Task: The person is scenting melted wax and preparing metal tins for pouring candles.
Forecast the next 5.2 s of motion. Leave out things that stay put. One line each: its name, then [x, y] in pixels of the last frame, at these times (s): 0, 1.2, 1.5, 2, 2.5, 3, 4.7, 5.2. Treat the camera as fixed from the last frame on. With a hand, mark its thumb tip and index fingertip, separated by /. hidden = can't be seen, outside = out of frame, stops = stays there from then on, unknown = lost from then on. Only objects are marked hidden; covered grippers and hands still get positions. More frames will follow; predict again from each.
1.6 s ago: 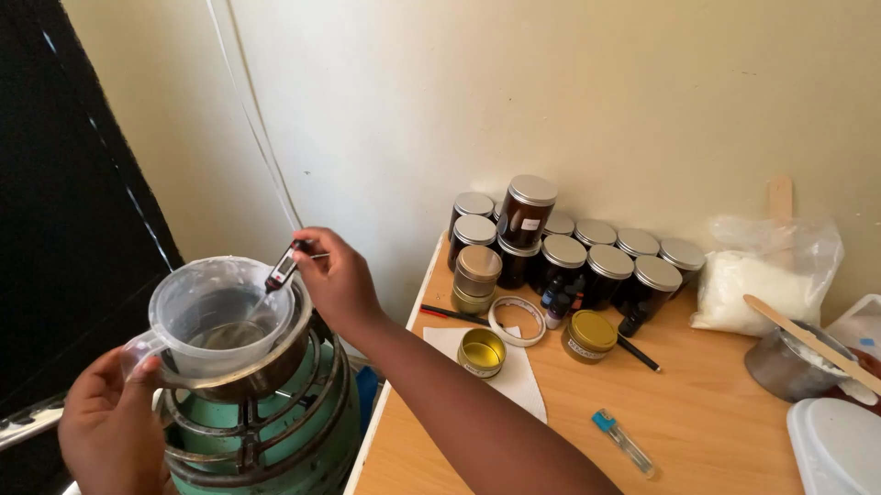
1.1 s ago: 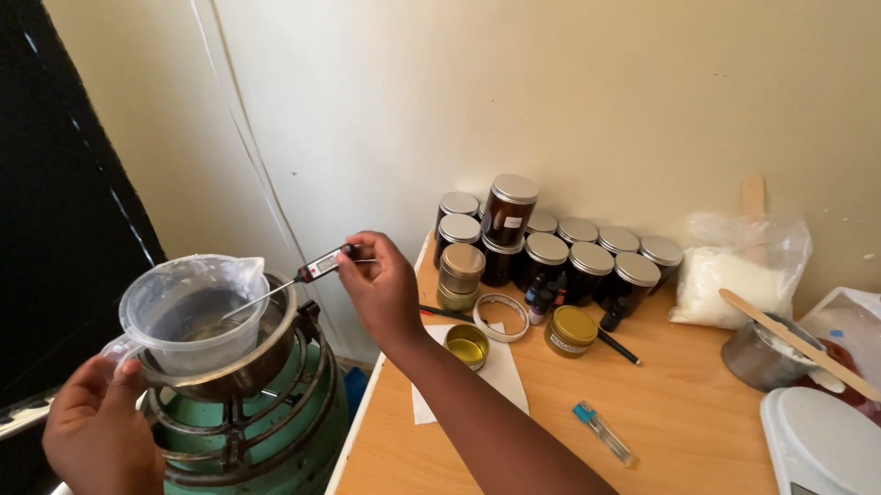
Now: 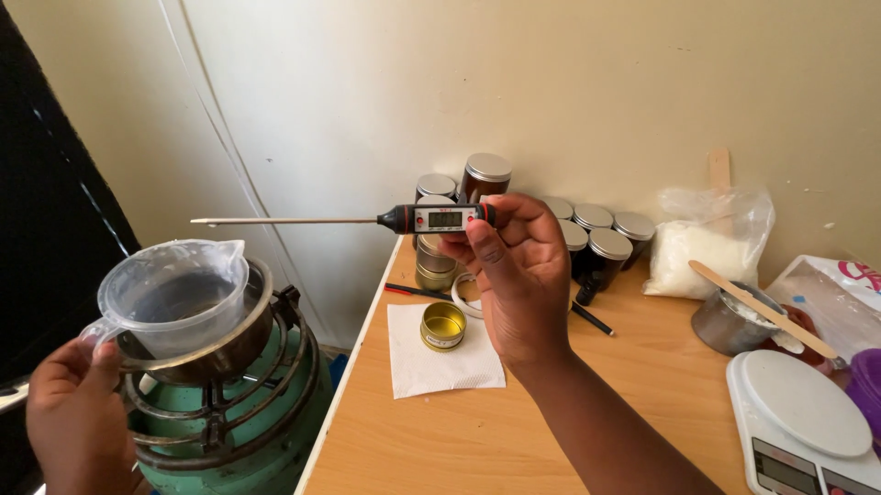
digital probe thermometer: [410, 219] [314, 268] [344, 253] [429, 352] [433, 373] [442, 369] stops
clear plastic measuring jug: [176, 300] [183, 298] [178, 299] [169, 300] [181, 296] [164, 278] hidden hidden
left hand: [107, 344]/[97, 341] [123, 350]/[108, 345] [118, 349]/[100, 347] [117, 344]/[97, 350] [116, 339]/[101, 332] [88, 327]/[74, 323] unknown
right hand: [480, 227]/[493, 209] [345, 260]/[357, 250] [384, 255]/[396, 250] [443, 380]/[463, 365] [435, 411]/[459, 410] [536, 384]/[544, 394] unknown

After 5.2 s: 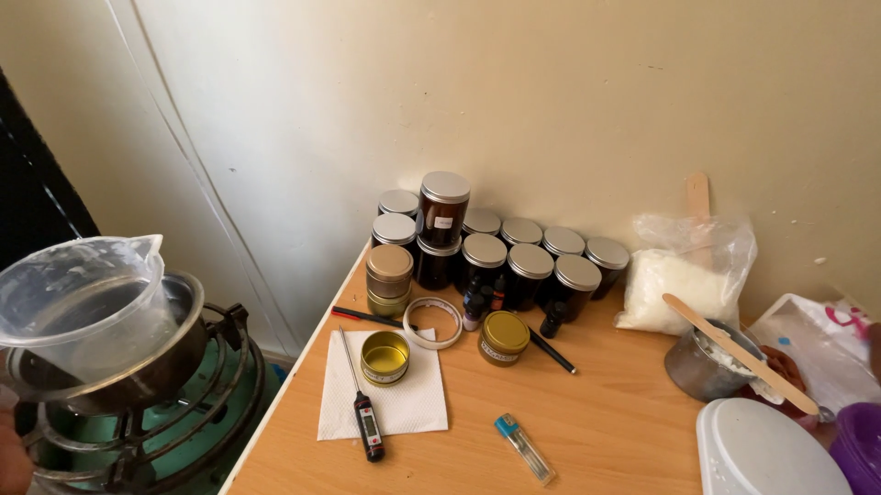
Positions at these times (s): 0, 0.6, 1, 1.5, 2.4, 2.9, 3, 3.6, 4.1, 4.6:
clear plastic measuring jug: hidden [82, 292] [107, 261] [366, 329] [516, 452] [547, 441] [541, 439] [522, 429] [530, 425] [530, 425]
white paper towel: hidden [626, 400] outside outside outside stops

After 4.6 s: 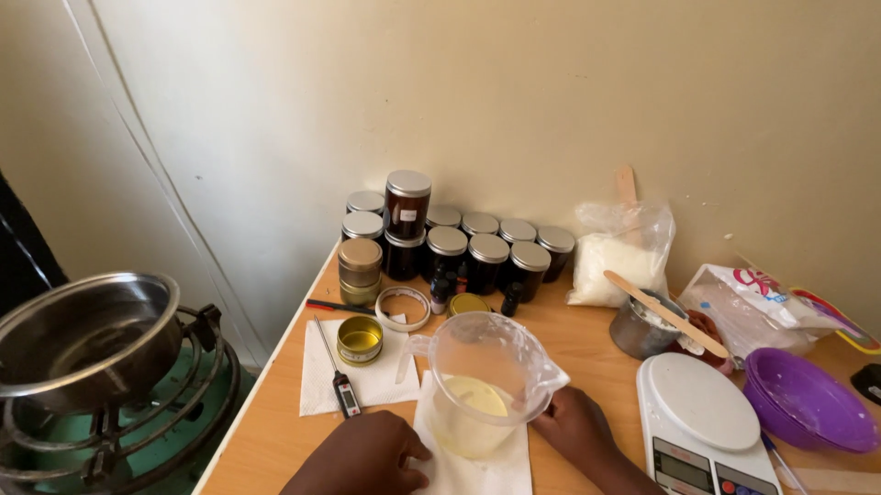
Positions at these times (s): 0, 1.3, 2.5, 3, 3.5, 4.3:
small fragrance oil bottle with green and white label: hidden hidden hidden [465, 261] [566, 224] [500, 345]
small black bottle cap: hidden hidden hidden hidden [590, 225] [516, 317]
left hand: [417, 480]/[428, 467] [444, 479]/[440, 444] [445, 449]/[440, 446] [453, 445]/[436, 450] [455, 431]/[426, 454] [509, 376]/[491, 333]
right hand: [522, 411]/[518, 400] [522, 402]/[542, 416] [452, 282]/[439, 279] [476, 250]/[473, 247] [599, 226]/[591, 220] [536, 321]/[515, 297]

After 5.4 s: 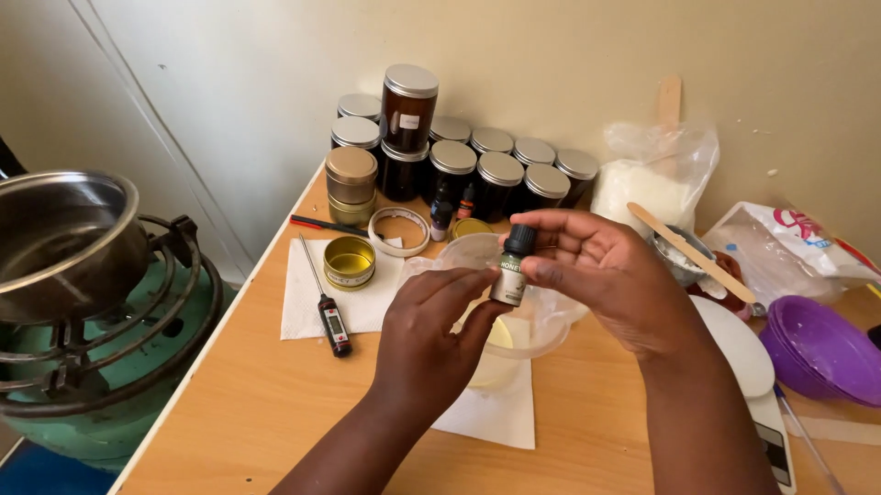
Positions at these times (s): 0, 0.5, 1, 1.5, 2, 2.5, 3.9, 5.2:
small fragrance oil bottle with green and white label: [511, 276] [512, 273] [513, 276] [515, 281] [519, 279] [517, 276] [499, 305] [472, 250]
small black bottle cap: [520, 239] [521, 235] [523, 238] [525, 241] [527, 238] [532, 240] [533, 281] [520, 246]
left hand: [503, 297]/[499, 270] [498, 293]/[494, 274] [497, 297]/[497, 276] [500, 300]/[500, 283] [508, 306]/[497, 279] [493, 303]/[501, 292] [507, 328]/[476, 303] [461, 255]/[462, 234]
right hand: [527, 268]/[514, 217] [522, 311]/[509, 218] [520, 313]/[514, 219] [528, 313]/[513, 218] [522, 317]/[510, 211] [532, 297]/[521, 219] [537, 238]/[516, 284] [530, 257]/[519, 232]

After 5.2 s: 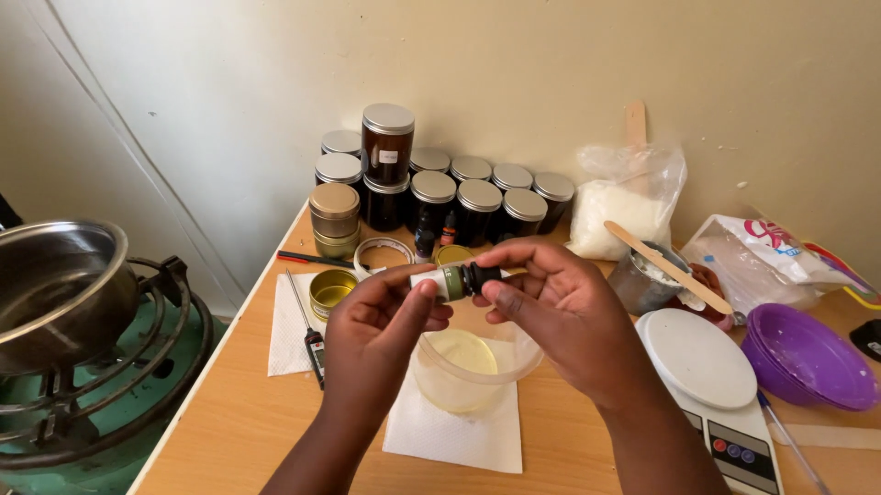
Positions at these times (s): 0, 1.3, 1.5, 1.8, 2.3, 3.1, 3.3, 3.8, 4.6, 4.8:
small fragrance oil bottle with green and white label: [440, 283] [435, 281] [428, 276] [423, 271] [439, 282] [431, 269] [431, 267] [448, 280] [463, 293] [465, 298]
small black bottle cap: [483, 278] [481, 276] [494, 271] [524, 248] [511, 253] [497, 262] [496, 262] [489, 262] [495, 284] [498, 288]
left hand: [430, 288]/[432, 267] [428, 286]/[425, 261] [413, 278]/[418, 261] [409, 275]/[406, 249] [432, 289]/[422, 253] [414, 279]/[415, 263] [411, 275]/[414, 264] [429, 283]/[436, 272] [457, 307]/[454, 278] [468, 322]/[453, 283]
right hand: [493, 288]/[482, 264] [490, 282]/[482, 260] [495, 291]/[493, 254] [527, 268]/[528, 233] [517, 271]/[514, 237] [502, 280]/[498, 248] [502, 280]/[499, 248] [495, 282]/[487, 244] [500, 275]/[512, 296] [504, 268]/[523, 304]

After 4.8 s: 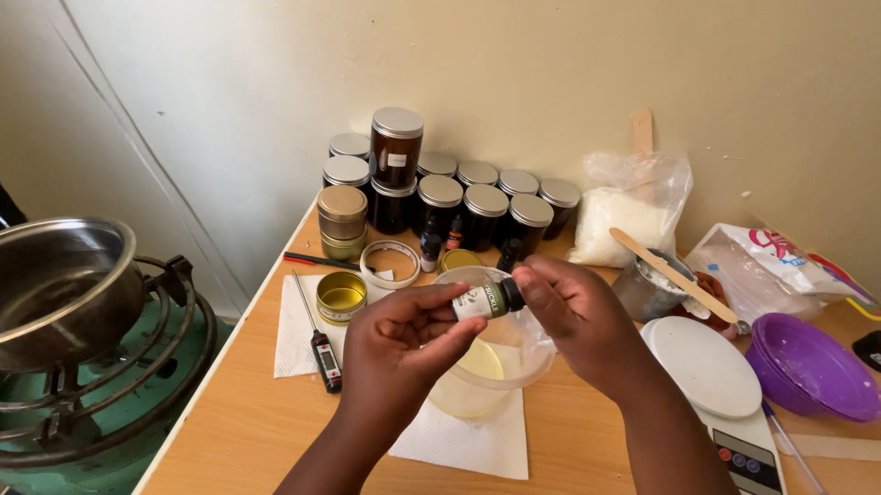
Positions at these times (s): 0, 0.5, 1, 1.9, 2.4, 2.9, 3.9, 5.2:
clear plastic measuring jug: [490, 359] [490, 359] [490, 359] [473, 352] [491, 348] [510, 347] [481, 330] [479, 325]
small fragrance oil bottle with green and white label: [479, 302] [497, 273] [509, 259] hidden hidden hidden hidden hidden
small black bottle cap: [512, 293] [531, 264] hidden hidden hidden hidden hidden hidden
left hand: [482, 326]/[467, 287] [466, 315]/[433, 240] [359, 278]/[364, 260] [413, 289]/[394, 327] [415, 274]/[389, 316] [438, 285]/[411, 325] [406, 268]/[385, 312] [401, 268]/[382, 314]
right hand: [519, 273]/[537, 310] [543, 257]/[539, 275] [516, 241]/[539, 260] [540, 347]/[535, 351] [518, 376]/[507, 359] [520, 368]/[507, 353] [532, 351]/[534, 367] [535, 351]/[521, 345]

